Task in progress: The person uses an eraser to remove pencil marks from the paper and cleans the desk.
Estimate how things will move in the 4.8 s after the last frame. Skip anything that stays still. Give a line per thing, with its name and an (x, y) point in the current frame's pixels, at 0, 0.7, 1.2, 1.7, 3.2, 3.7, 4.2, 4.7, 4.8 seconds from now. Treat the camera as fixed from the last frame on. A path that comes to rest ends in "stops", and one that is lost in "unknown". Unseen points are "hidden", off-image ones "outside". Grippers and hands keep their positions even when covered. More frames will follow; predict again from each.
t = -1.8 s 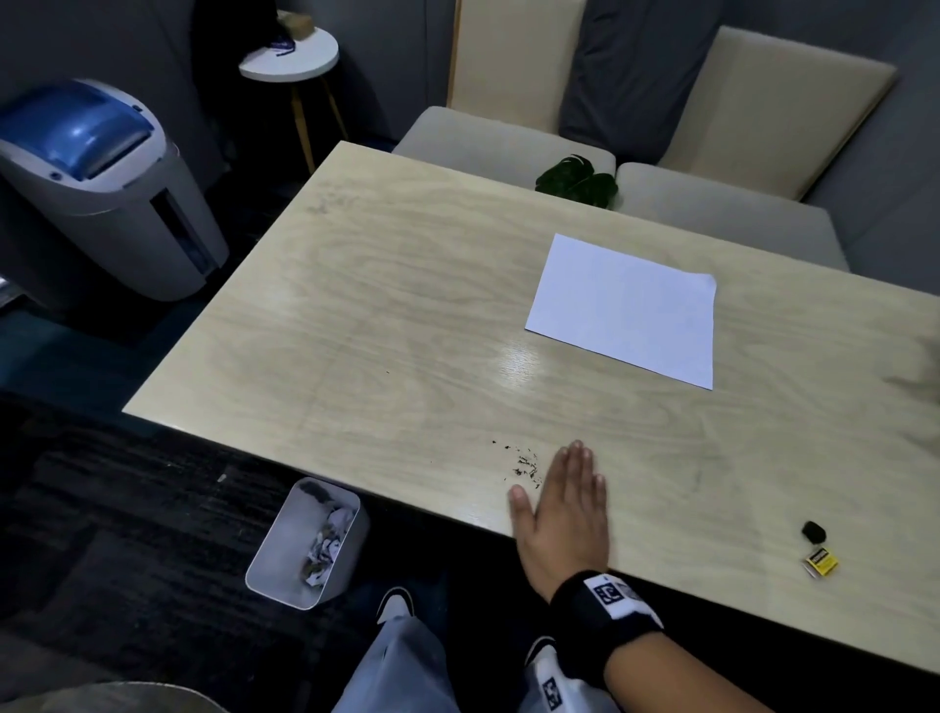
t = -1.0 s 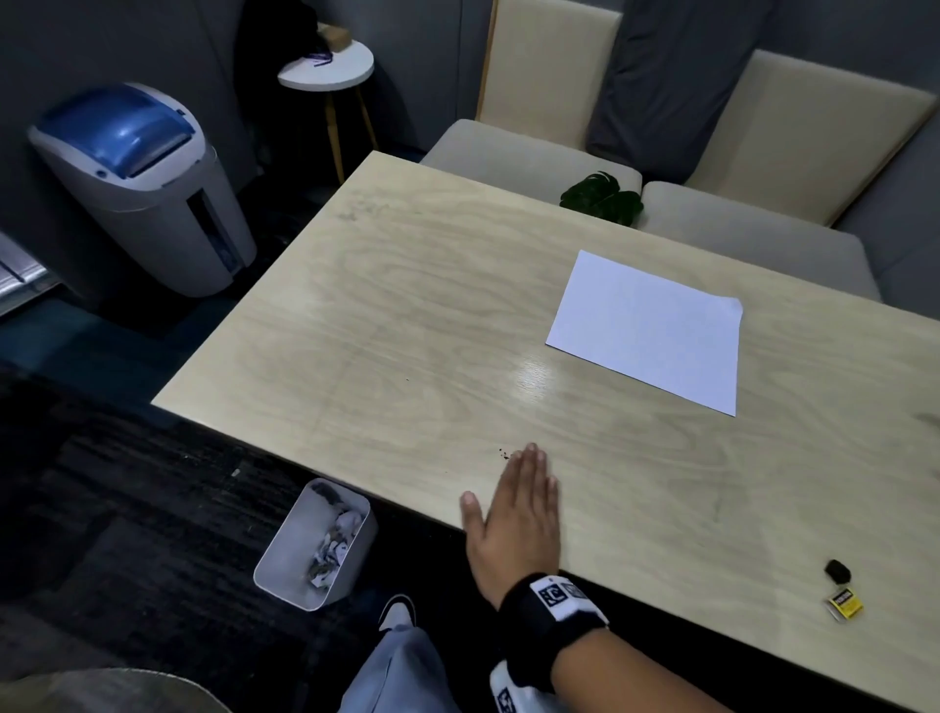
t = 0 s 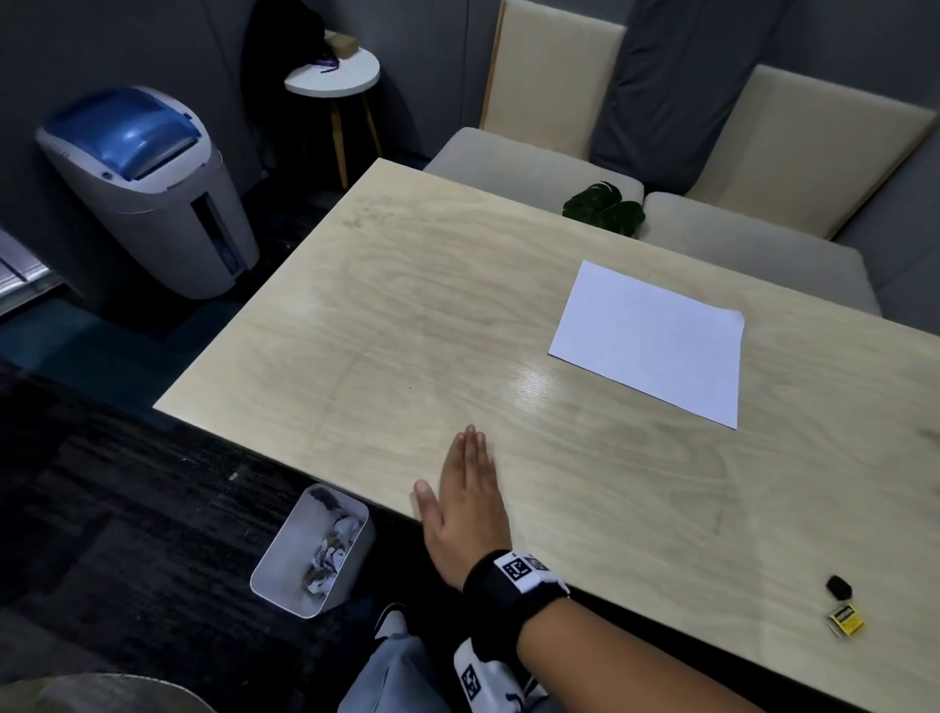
dark eraser crumbs: (461, 467) (461, 467) (461, 467) (461, 467) (461, 467) (413, 458) (364, 449) (321, 441) (321, 441)

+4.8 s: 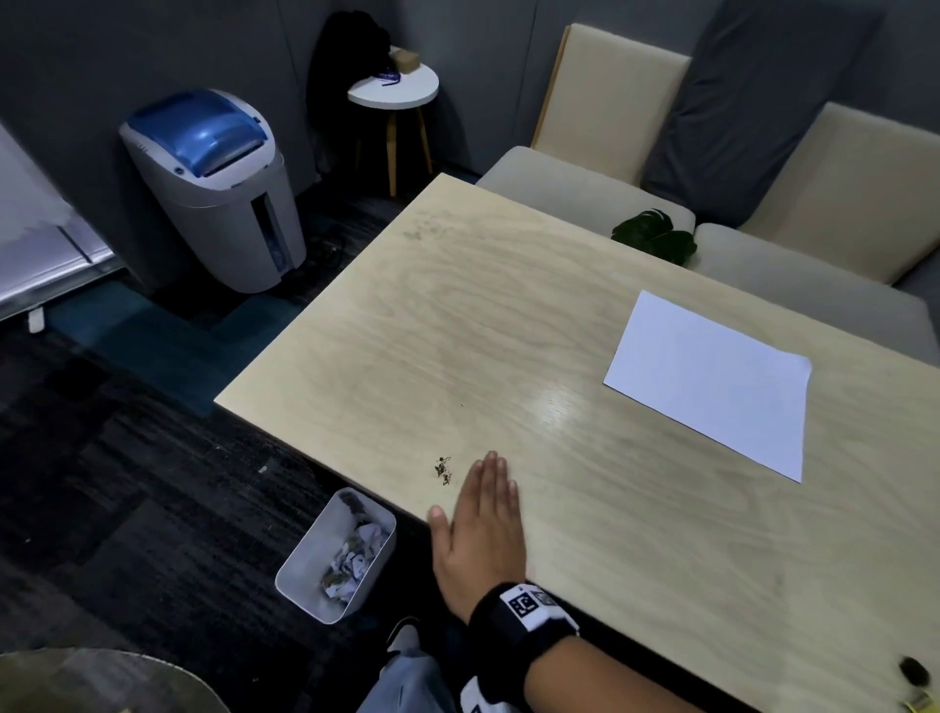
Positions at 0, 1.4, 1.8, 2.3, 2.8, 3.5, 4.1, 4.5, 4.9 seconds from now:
dark eraser crumbs: (442, 470) (442, 470) (442, 470) (442, 470) (442, 470) (442, 470) (378, 465) (355, 463) (338, 461)

